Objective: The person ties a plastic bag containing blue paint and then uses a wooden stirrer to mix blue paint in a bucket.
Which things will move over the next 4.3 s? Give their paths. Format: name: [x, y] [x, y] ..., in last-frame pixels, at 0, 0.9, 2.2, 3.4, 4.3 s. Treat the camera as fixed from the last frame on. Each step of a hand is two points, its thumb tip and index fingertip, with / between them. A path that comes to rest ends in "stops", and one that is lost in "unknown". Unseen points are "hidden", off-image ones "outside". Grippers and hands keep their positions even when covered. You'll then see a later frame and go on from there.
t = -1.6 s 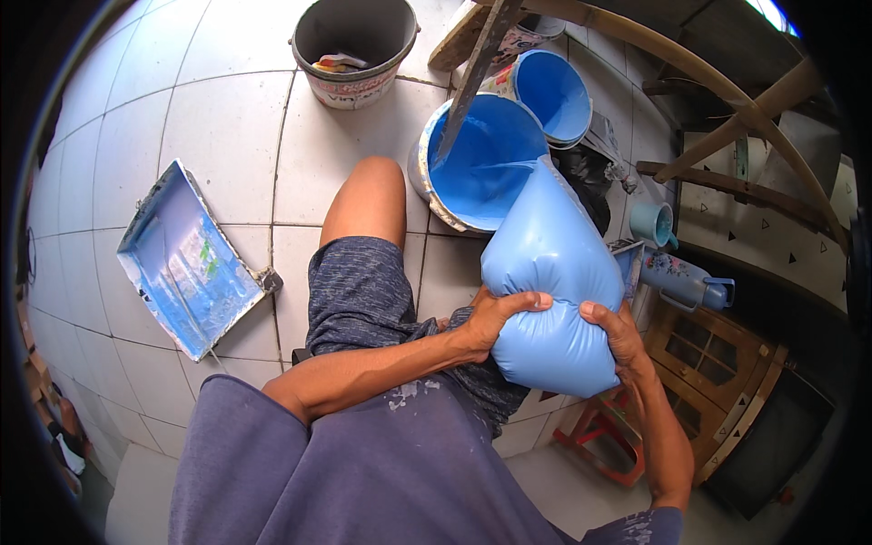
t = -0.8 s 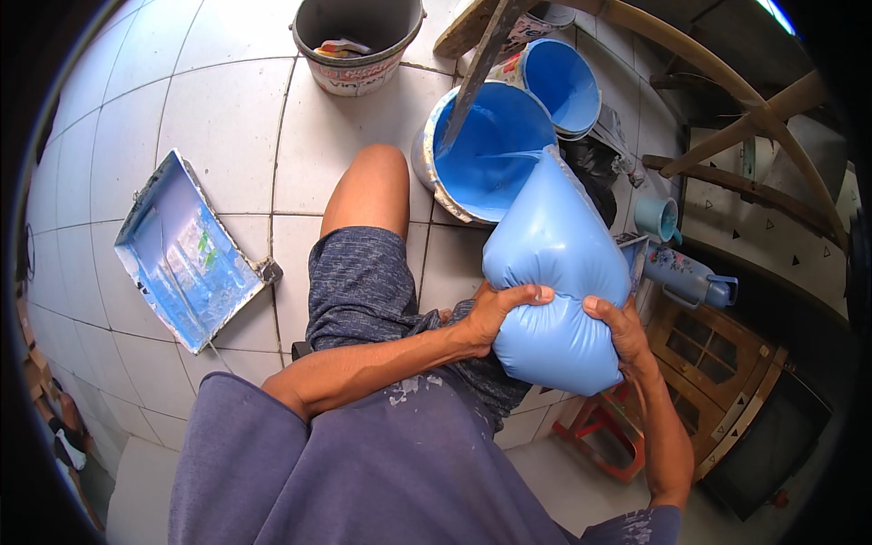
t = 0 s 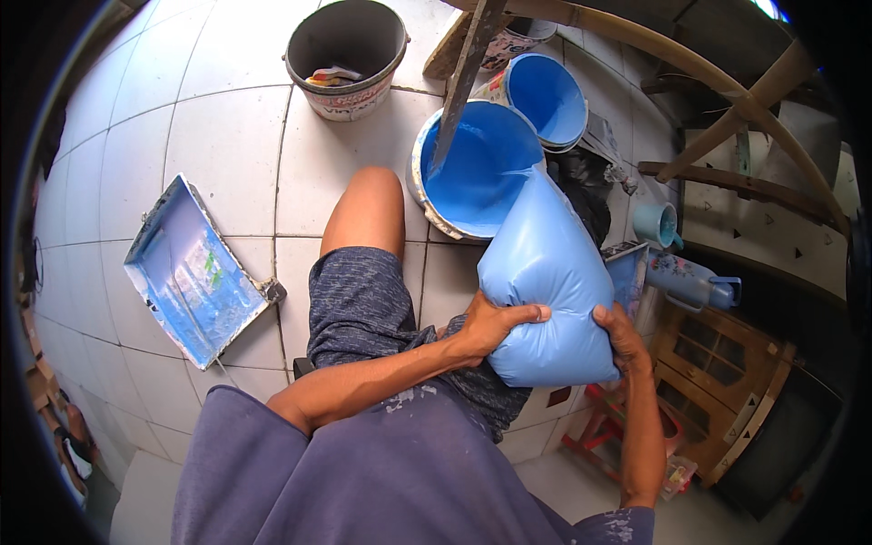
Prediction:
flat wooden stirrer: [467, 71] [501, 86] [547, 163] [584, 172] [554, 157]
right hand: [599, 308]/[585, 296] [462, 128]/[463, 108] [499, 181]/[505, 170] [536, 177]/[540, 170] [500, 168]/[507, 156]

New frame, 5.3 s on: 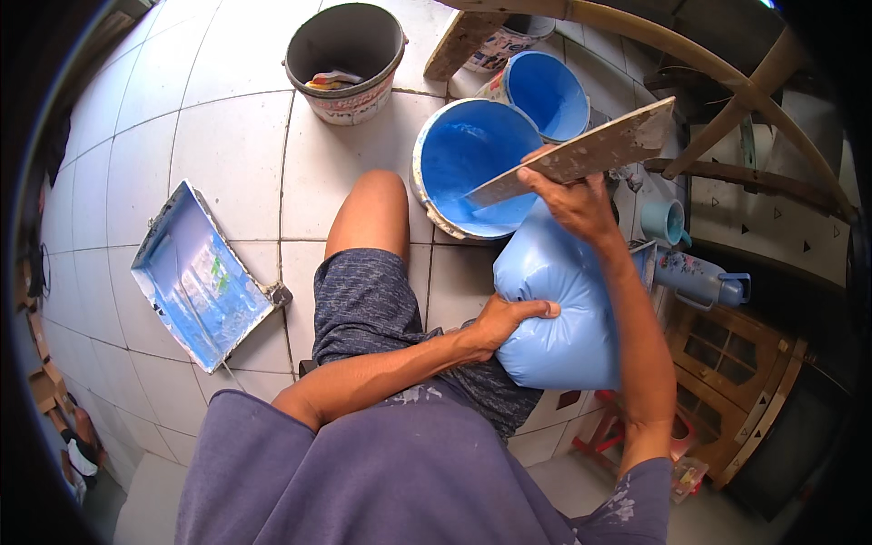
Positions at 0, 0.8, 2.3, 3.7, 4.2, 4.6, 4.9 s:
flat wooden stirrer: [572, 157] [565, 126] [576, 150] [568, 152] [569, 156] [576, 132] [590, 137]
right hand: [524, 167]/[529, 158] [521, 135]/[526, 132] [529, 153]/[535, 147] [518, 157]/[523, 154] [520, 165]/[525, 159] [527, 137]/[533, 131] [550, 140]/[555, 137]

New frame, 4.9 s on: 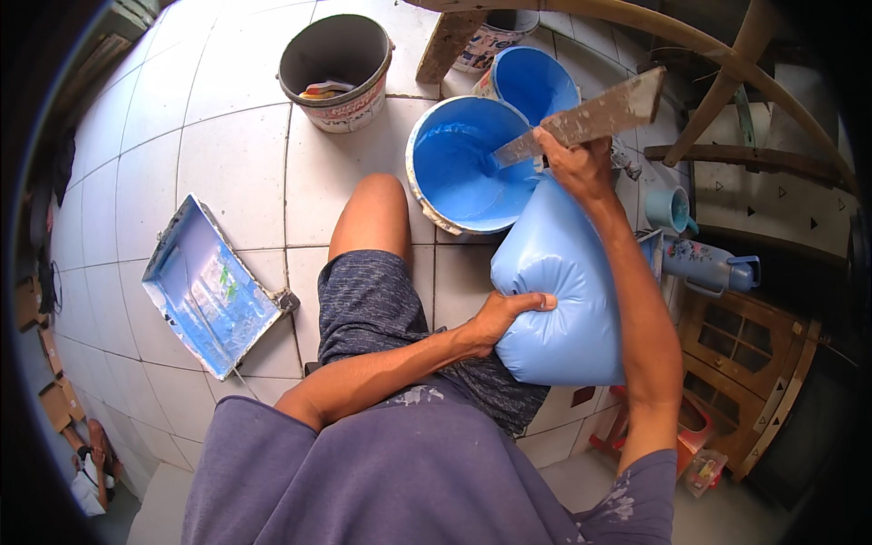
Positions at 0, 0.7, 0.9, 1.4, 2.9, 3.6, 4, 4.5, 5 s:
plastic bag of blue paint: [555, 290] [554, 293] [555, 292] [555, 291] [556, 290] [558, 291] [558, 292] [583, 283] [583, 270]
flat wooden stirrer: [578, 124] [559, 103] [554, 127] [566, 106] [449, 64] stops
left hand: [544, 300]/[548, 298] [547, 302]/[551, 295] [547, 301]/[550, 295] [547, 302]/[552, 294] [537, 302]/[546, 294] [534, 303]/[546, 303] [533, 301]/[546, 305] [544, 293]/[578, 299] [556, 289]/[591, 289]
right hand: [540, 131]/[544, 127] [516, 122]/[524, 120] [515, 143]/[521, 140] [523, 115]/[529, 113] [598, 319]/[593, 282] [586, 314]/[585, 296] [586, 312]/[584, 294] [613, 290]/[613, 264] [612, 279]/[622, 246]

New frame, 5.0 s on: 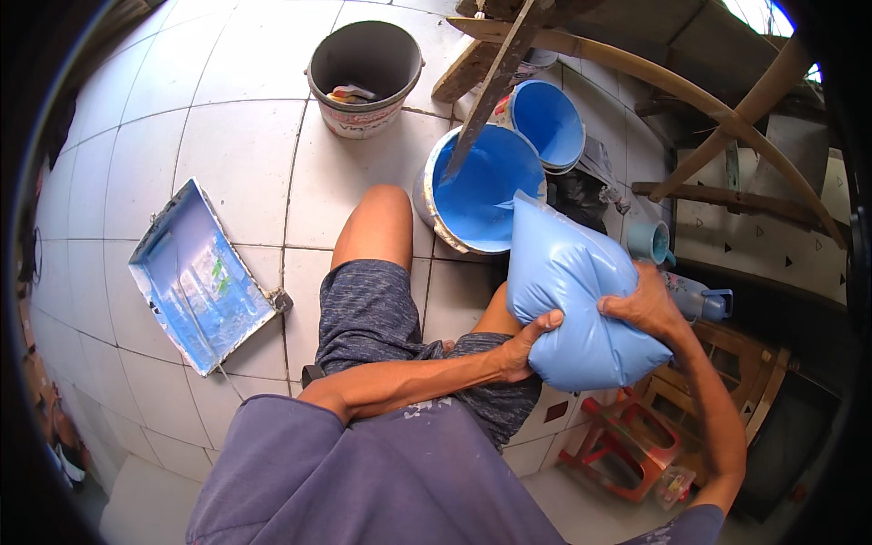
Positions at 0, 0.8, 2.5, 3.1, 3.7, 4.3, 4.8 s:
plastic bag of blue paint: [576, 294] [569, 288] [565, 283] stops
left hand: [555, 310]/[580, 311] [556, 306]/[573, 307] [542, 297]/[562, 297] [542, 296]/[562, 297] [539, 294]/[565, 297] [540, 292]/[563, 296] [530, 287]/[561, 295]
right hand: [603, 304]/[611, 275] [594, 282]/[598, 262] [587, 272]/[585, 260] [587, 272]/[584, 263] [585, 271]/[584, 262] [584, 269]/[582, 260] [581, 271]/[598, 259]

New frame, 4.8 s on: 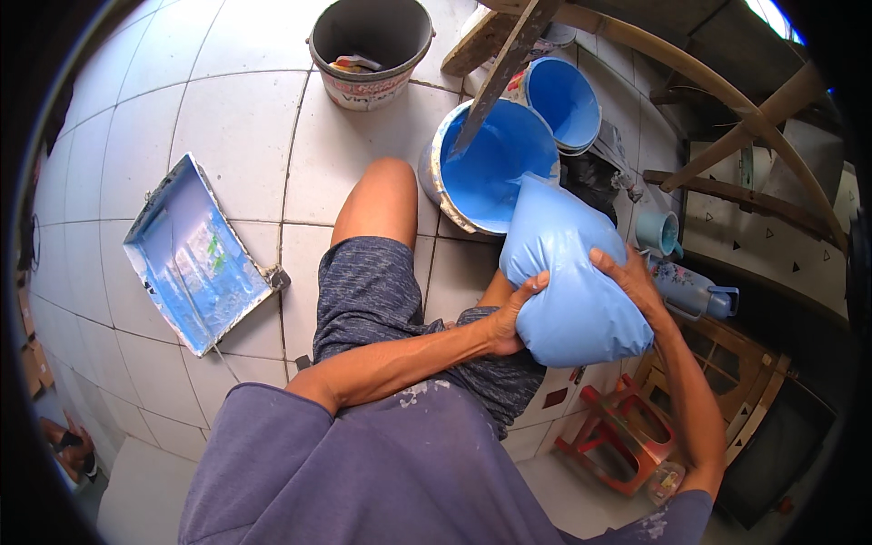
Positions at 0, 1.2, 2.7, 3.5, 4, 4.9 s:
left hand: [540, 273]/[571, 281] [560, 293]/[582, 298] [555, 289]/[578, 296] [575, 306]/[580, 305] stops
right hand: [594, 258]/[609, 246] [606, 288]/[600, 274] [605, 282]/[601, 267] [544, 223]/[569, 226] [549, 227]/[561, 219] [548, 221]/[553, 213]

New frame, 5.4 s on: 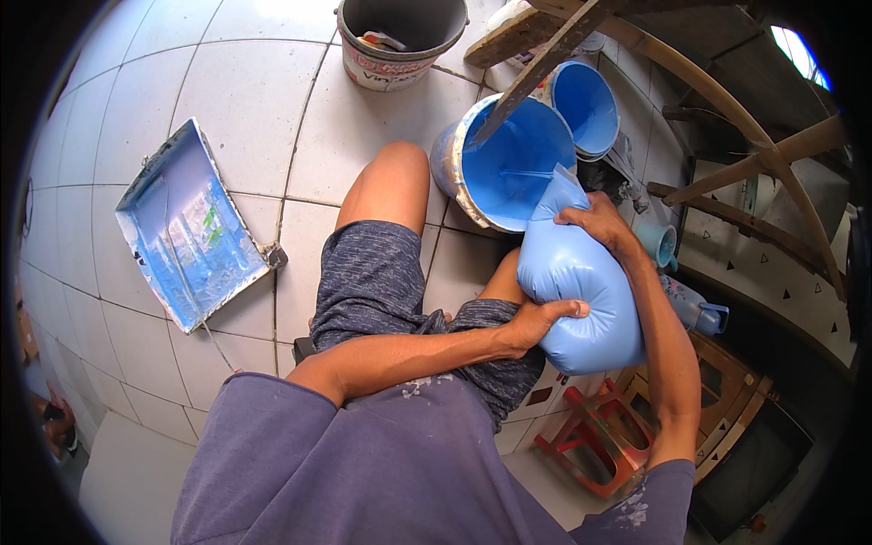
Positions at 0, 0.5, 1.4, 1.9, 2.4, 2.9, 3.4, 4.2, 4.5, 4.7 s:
right hand: [561, 218]/[564, 216] [562, 212]/[568, 201] [558, 204]/[559, 205] [561, 198]/[566, 200] [561, 196]/[563, 197] [563, 192]/[566, 194] [562, 193]/[563, 195] [547, 217]/[561, 211] [553, 216]/[564, 212] [555, 217]/[562, 213]

